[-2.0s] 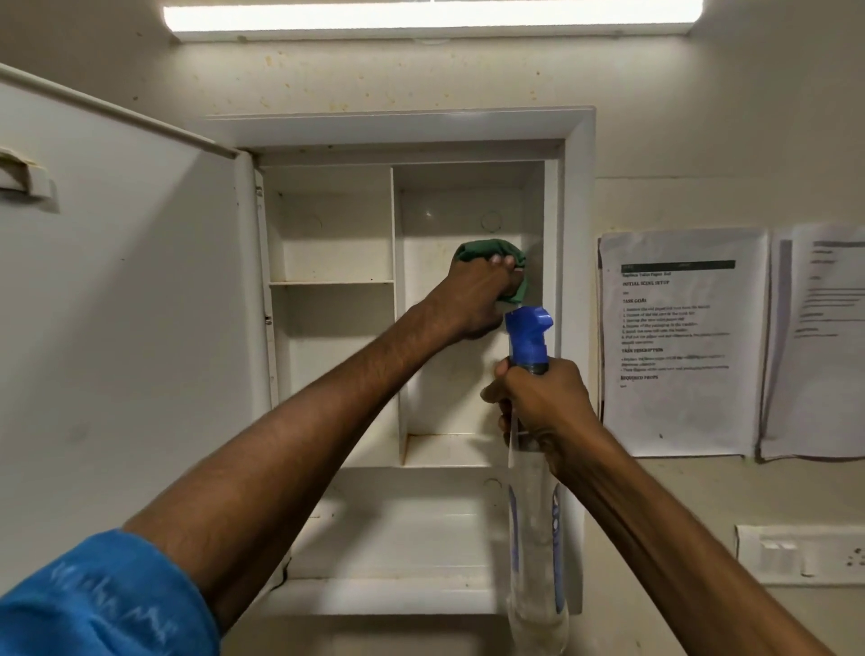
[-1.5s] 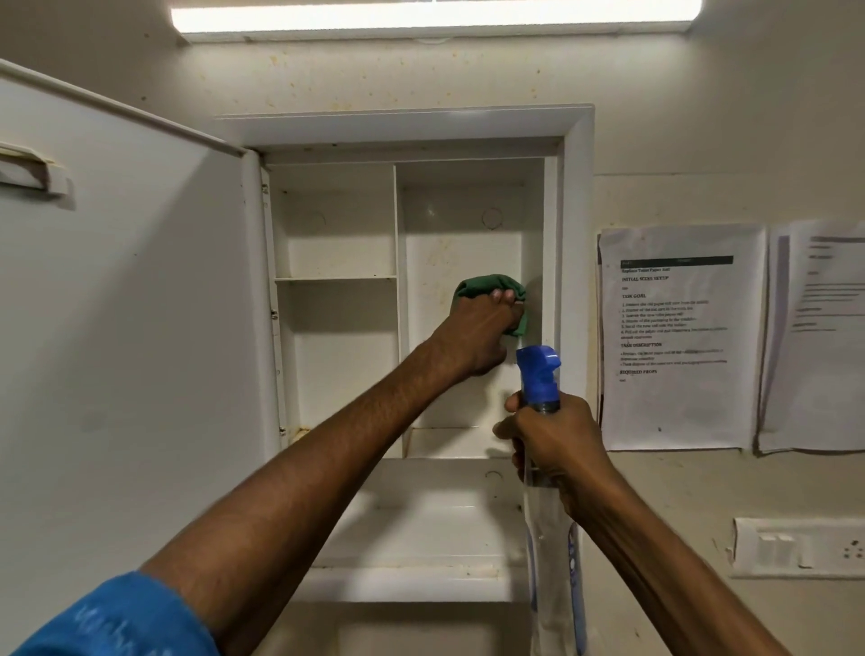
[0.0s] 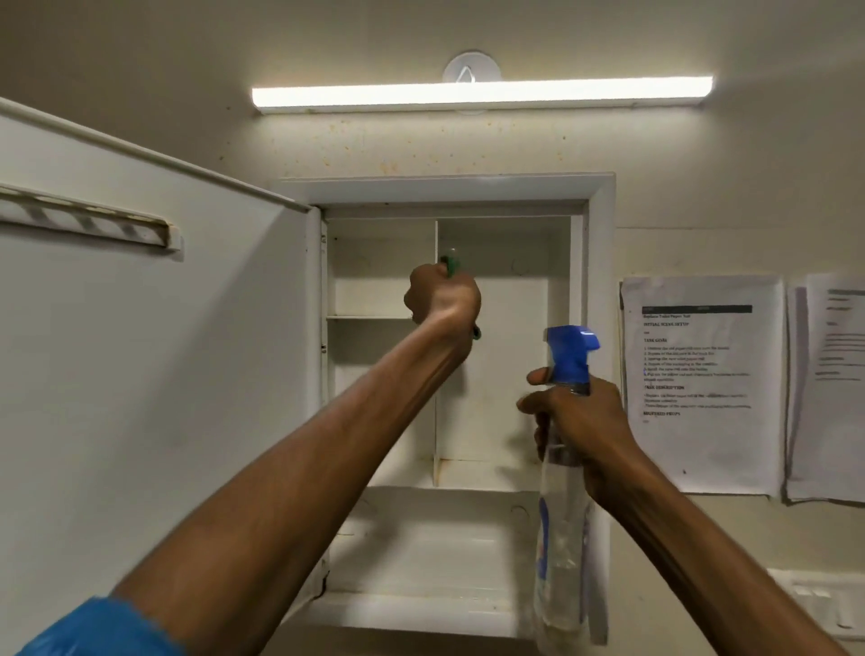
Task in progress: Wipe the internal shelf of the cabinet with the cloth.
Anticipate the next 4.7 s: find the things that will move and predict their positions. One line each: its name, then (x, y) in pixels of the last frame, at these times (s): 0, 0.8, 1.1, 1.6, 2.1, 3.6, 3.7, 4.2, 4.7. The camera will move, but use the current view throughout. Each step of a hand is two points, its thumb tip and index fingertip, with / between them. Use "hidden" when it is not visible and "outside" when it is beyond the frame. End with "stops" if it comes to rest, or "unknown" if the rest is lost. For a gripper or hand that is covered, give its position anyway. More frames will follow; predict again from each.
green cleaning cloth: (453, 271) (493, 255) (500, 267) (497, 285) (496, 313) (503, 450) (505, 451) (469, 383) (520, 435)
clear spray bottle with blue nozzle: (564, 494) (517, 417) (520, 431) (523, 461) (529, 507) (595, 641) (600, 645) (624, 641) (608, 633)
left hand: (451, 276)/(461, 279) (500, 302)/(510, 256) (492, 308)/(512, 266) (484, 316)/(508, 286) (481, 342)/(504, 312) (502, 453)/(500, 441) (494, 442)/(498, 438) (496, 419)/(471, 378) (530, 459)/(540, 465)
right hand: (523, 399)/(529, 381) (491, 351)/(495, 341) (489, 363)/(495, 352) (488, 385)/(494, 375) (491, 433)/(497, 421) (539, 545)/(540, 518) (542, 548)/(545, 521) (565, 545)/(565, 516) (557, 536)/(555, 503)

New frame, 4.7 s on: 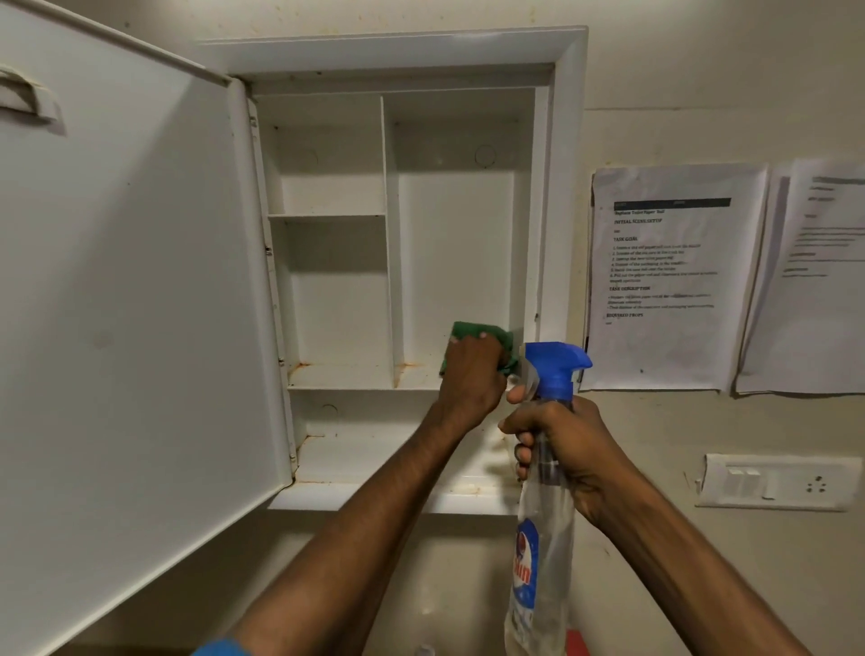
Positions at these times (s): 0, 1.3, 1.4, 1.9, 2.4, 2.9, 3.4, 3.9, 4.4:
green cleaning cloth: (481, 338) (486, 372) (479, 372) (462, 317) (456, 332) (454, 358) (423, 360) (502, 365) (491, 419)
clear spray bottle with blue nozzle: (545, 505) (549, 550) (552, 553) (514, 526) (475, 503) (510, 523) (579, 552) (565, 570) (567, 607)
left hand: (490, 361)/(500, 366) (496, 360)/(501, 356) (489, 361)/(496, 368) (434, 309)/(464, 298) (443, 331)/(448, 320) (458, 352)/(441, 346) (489, 347)/(469, 342) (494, 364)/(499, 357) (477, 410)/(489, 415)
right hand: (505, 426)/(506, 397) (492, 458)/(501, 445) (493, 464)/(502, 444) (457, 429)/(462, 417) (422, 429)/(431, 414) (460, 438)/(461, 431) (523, 465)/(527, 441) (507, 474)/(510, 449) (507, 508)/(510, 478)

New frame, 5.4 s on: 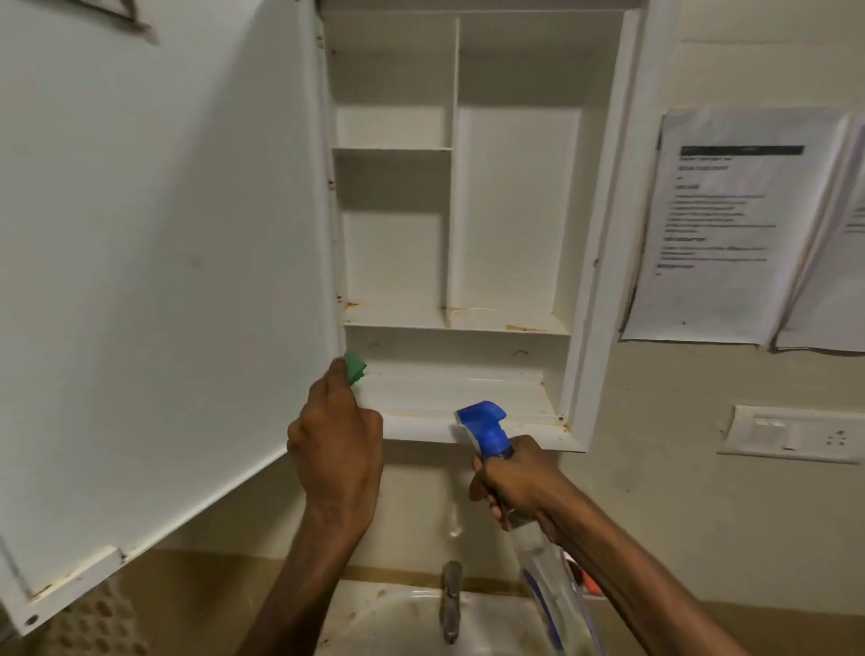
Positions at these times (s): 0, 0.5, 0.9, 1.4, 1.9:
green cleaning cloth: (353, 368) (348, 396) (360, 408) (408, 417) (484, 422)
clear spray bottle with blue nozzle: (530, 541) (466, 540) (537, 548) (567, 536) (623, 545)
left hand: (354, 400)/(344, 368) (356, 410)/(349, 387) (395, 435)/(384, 408) (447, 440)/(434, 411) (523, 448)/(509, 410)
right hand: (470, 491)/(475, 477) (409, 486)/(416, 472) (480, 483)/(482, 481) (521, 478)/(524, 461) (571, 484)/(574, 460)

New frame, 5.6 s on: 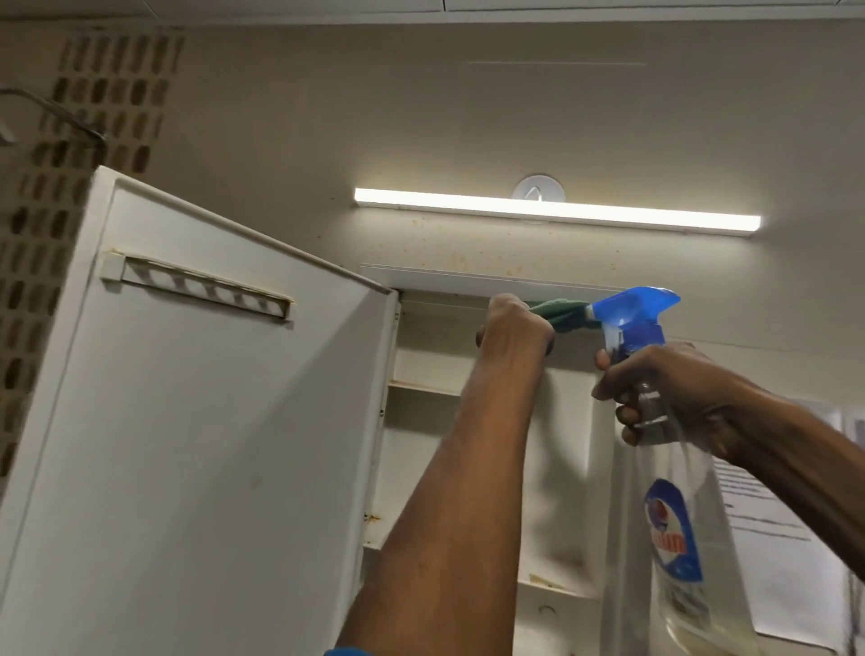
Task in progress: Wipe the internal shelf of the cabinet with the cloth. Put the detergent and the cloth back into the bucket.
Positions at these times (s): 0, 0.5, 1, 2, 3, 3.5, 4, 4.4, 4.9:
green cleaning cloth: hidden (410, 314) (377, 356) outside hidden hidden outside outside outside
clear spray bottle with blue nozzle: (672, 476) (597, 441) (454, 412) outside outside outside outside outside outside
right hand: (597, 401)/(598, 371) (531, 368)/(530, 348) (414, 356)/(422, 340) outside unknown

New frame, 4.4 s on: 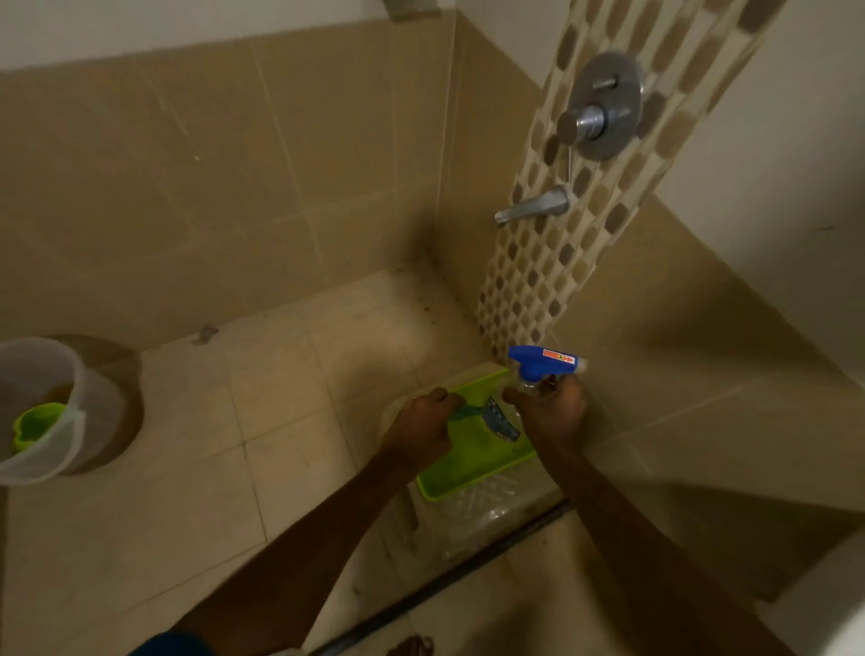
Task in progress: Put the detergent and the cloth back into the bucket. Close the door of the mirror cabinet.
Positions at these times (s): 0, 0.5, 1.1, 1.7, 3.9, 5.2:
green cleaning cloth: (464, 411) (459, 425) (462, 454) (482, 543) hidden hidden
left hand: (438, 431)/(459, 398) (443, 449)/(461, 427) (450, 449)/(459, 430) (646, 298)/(647, 258) unknown
right hand: (503, 393)/(531, 384) (500, 400)/(523, 388) (543, 439)/(550, 420) (731, 380)/(705, 348) unknown

